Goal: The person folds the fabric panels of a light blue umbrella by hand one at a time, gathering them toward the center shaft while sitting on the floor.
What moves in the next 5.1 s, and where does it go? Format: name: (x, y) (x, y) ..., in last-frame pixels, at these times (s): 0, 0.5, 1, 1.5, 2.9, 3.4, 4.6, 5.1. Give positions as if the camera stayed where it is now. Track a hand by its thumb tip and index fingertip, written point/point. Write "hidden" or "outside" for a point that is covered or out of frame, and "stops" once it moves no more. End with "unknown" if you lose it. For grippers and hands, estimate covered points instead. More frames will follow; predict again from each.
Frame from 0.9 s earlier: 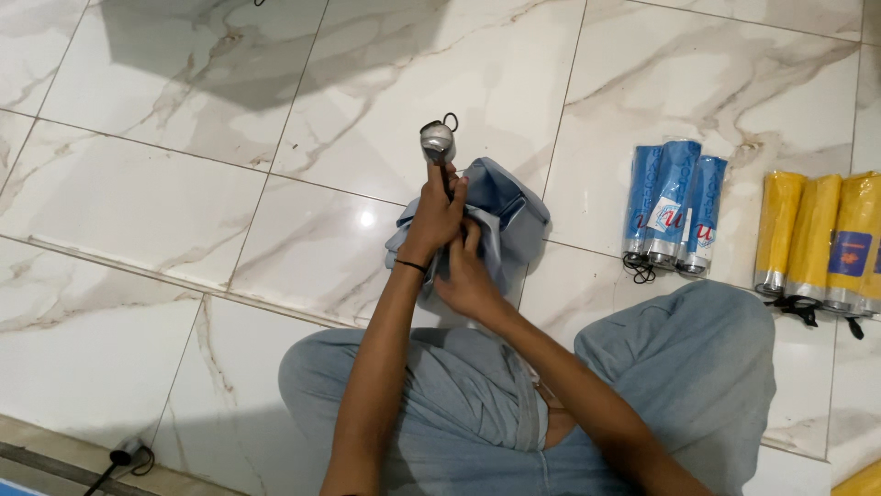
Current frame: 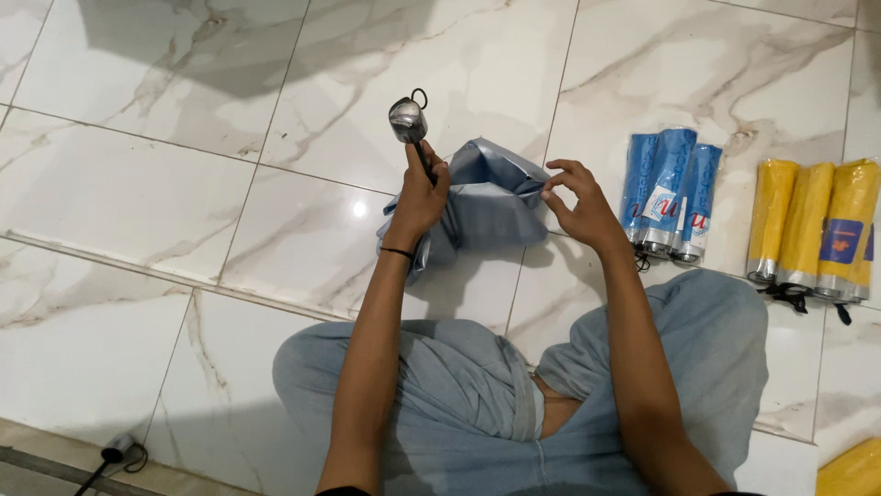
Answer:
left hand: (439, 163)/(423, 133) (483, 184)/(477, 165) (482, 185)/(475, 160) (470, 179)/(471, 156) (454, 167)/(458, 151) (455, 171)/(454, 142) (456, 168)/(459, 157) (456, 168)/(459, 156)
right hand: (541, 195)/(543, 192) (514, 194)/(514, 182) (488, 222)/(484, 194) (520, 239)/(509, 224) (528, 227)/(527, 222) (529, 234)/(520, 224) (532, 225)/(534, 207) (542, 208)/(544, 190)

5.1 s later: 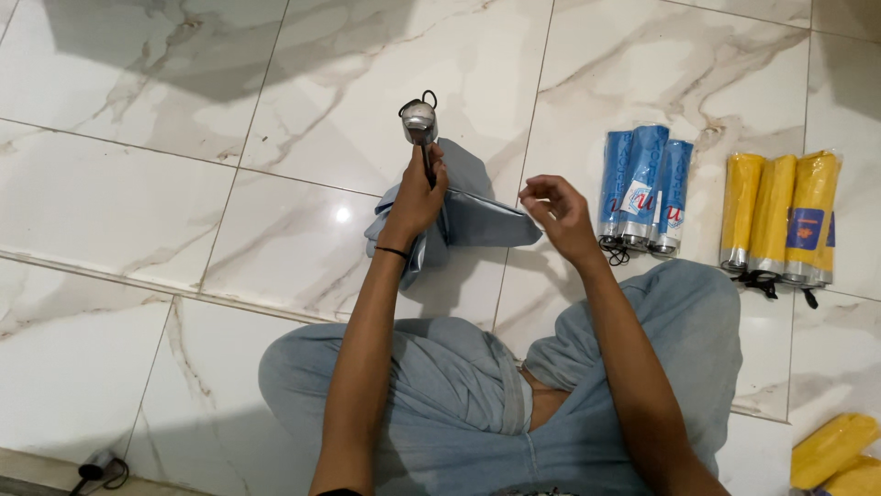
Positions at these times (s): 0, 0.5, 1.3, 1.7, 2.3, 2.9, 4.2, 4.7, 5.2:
light blue folding umbrella: (440, 201) (439, 204) (432, 207) (435, 216) (428, 216) (419, 212) (426, 210) (428, 205) (426, 199)
left hand: (440, 167)/(442, 156) (439, 168)/(443, 154) (470, 188)/(455, 185) (464, 172)/(456, 170) (457, 174)/(456, 194) (431, 154)/(437, 177) (437, 151)/(441, 164) (430, 149)/(433, 156) (427, 151)/(432, 153)
right hand: (525, 205)/(526, 188) (531, 199)/(526, 208) (419, 273)/(433, 219) (410, 291)/(413, 245) (494, 228)/(498, 224) (485, 265)/(482, 259) (510, 238)/(499, 230) (468, 275)/(460, 264) (440, 208)/(450, 196)

